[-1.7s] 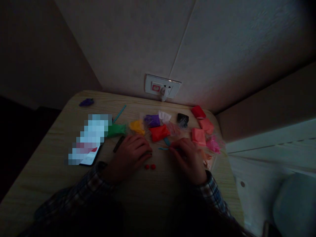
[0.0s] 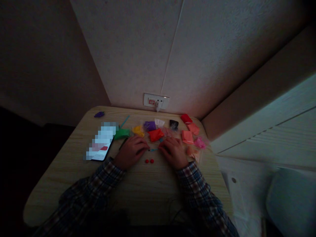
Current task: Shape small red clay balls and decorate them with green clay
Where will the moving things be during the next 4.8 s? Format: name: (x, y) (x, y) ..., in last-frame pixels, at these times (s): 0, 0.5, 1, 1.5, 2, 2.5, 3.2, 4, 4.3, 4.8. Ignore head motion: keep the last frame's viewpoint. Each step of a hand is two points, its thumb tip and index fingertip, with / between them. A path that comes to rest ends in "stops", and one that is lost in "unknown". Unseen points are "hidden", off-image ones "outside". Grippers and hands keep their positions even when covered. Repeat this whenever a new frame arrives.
thin teal sculpting tool: (156, 150) (153, 149) (153, 149) (153, 150) (153, 150) (154, 149) (155, 146) (158, 145) (164, 146) (158, 151)
left hand: (146, 149)/(150, 150) (143, 147)/(147, 148) (144, 147)/(147, 148) (144, 148)/(147, 148) (144, 148)/(147, 148) (144, 148)/(147, 148) (143, 146)/(146, 144) (145, 147)/(148, 145) (149, 150)/(151, 150) (148, 150)/(150, 150)
right hand: (160, 148)/(159, 149) (157, 147)/(157, 149) (157, 147)/(157, 149) (156, 148)/(157, 150) (156, 147)/(156, 149) (157, 147)/(157, 149) (158, 146)/(158, 148) (163, 143)/(162, 147) (168, 143)/(166, 145) (162, 150)/(162, 153)

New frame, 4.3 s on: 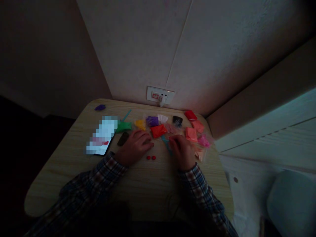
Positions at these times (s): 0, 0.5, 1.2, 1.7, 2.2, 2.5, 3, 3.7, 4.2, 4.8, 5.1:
thin teal sculpting tool: (166, 142) (160, 148) (160, 146) (165, 145) (170, 141) (169, 146) (168, 148) (160, 148) stops
right hand: (172, 139)/(169, 142) (165, 147)/(164, 149) (165, 145)/(164, 148) (168, 143)/(166, 145) (169, 145)/(172, 140) (171, 146)/(170, 145) (167, 148)/(165, 149) (164, 149)/(162, 151) stops

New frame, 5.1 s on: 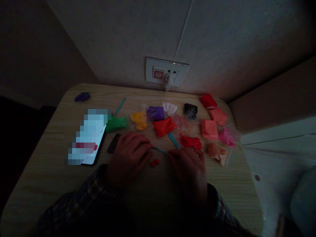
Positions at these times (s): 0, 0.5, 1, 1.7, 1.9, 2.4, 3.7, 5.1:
tiny dark green clay piece: (154, 147) (154, 147) (156, 149) (155, 148) (158, 147) (160, 146) (159, 147) (155, 150)
right hand: (172, 154)/(169, 157) (171, 155)/(168, 157) (171, 155)/(168, 158) (170, 155)/(169, 160) (171, 154)/(169, 157) (175, 155)/(173, 158) (170, 157)/(168, 164) (167, 159)/(164, 165)

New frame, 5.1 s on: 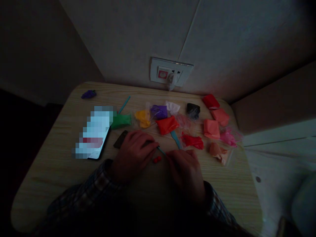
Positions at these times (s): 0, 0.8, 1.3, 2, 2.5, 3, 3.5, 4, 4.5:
thin teal sculpting tool: (164, 153) (164, 152) (168, 149) (172, 149) (172, 149) (172, 149) (171, 148) (173, 153) (173, 153)
left hand: (156, 149)/(159, 146) (155, 147)/(155, 146) (152, 145)/(154, 145) (157, 151)/(160, 148) (157, 150)/(160, 147) (154, 147)/(157, 145) (155, 146)/(157, 147) (150, 150)/(156, 154) (162, 161)/(170, 168)
right hand: (170, 156)/(166, 162) (170, 156)/(164, 158) (174, 153)/(168, 154) (176, 153)/(172, 152) (177, 153)/(172, 152) (177, 153)/(173, 152) (176, 152)/(172, 151) (173, 157)/(173, 150) (166, 161)/(164, 159)

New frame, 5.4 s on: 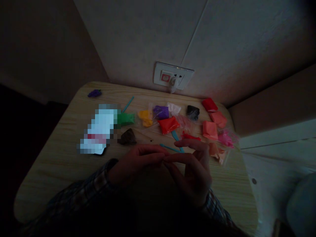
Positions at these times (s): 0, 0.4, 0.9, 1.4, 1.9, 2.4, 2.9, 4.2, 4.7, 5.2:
tiny dark green clay piece: (164, 159) (165, 158) (165, 159) (165, 161) (163, 162) (162, 164) (162, 163) (162, 160) (166, 165) (166, 164)
left hand: (164, 157)/(171, 160) (165, 156)/(170, 159) (166, 163)/(162, 161) (165, 160)/(161, 163) (163, 162)/(157, 163) (164, 165)/(155, 164) (163, 163)/(159, 163) (164, 160)/(158, 163) (168, 166)/(163, 165) (168, 164)/(163, 164)
right hand: (167, 159)/(167, 160) (169, 158)/(167, 159) (171, 157)/(167, 158) (176, 158)/(171, 159) (173, 161)/(165, 162) (170, 165)/(164, 164) (170, 165)/(162, 164) (173, 164)/(165, 158) (170, 165)/(167, 161) (174, 164)/(173, 164)

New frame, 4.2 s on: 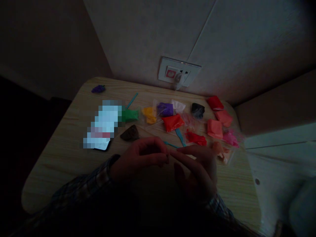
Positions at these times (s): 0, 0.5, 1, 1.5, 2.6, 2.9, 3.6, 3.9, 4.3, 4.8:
tiny dark green clay piece: (167, 157) (171, 162) (171, 161) (172, 161) (172, 162) (172, 163) (173, 165) (173, 164) stops
left hand: (170, 157)/(163, 159) (174, 163)/(168, 162) (173, 161)/(168, 161) (173, 163)/(168, 160) (174, 165)/(167, 163) (175, 167)/(167, 163) (177, 169)/(169, 165) (177, 166)/(170, 164) (177, 166)/(171, 163) (172, 161)/(170, 166)
right hand: (178, 161)/(170, 155) (175, 162)/(172, 158) (179, 162)/(179, 162) (179, 162)/(178, 161) (175, 162)/(174, 161) (175, 162)/(172, 162) (176, 164)/(174, 165) (174, 163)/(173, 164) (174, 163)/(174, 161) (174, 164)/(176, 158)

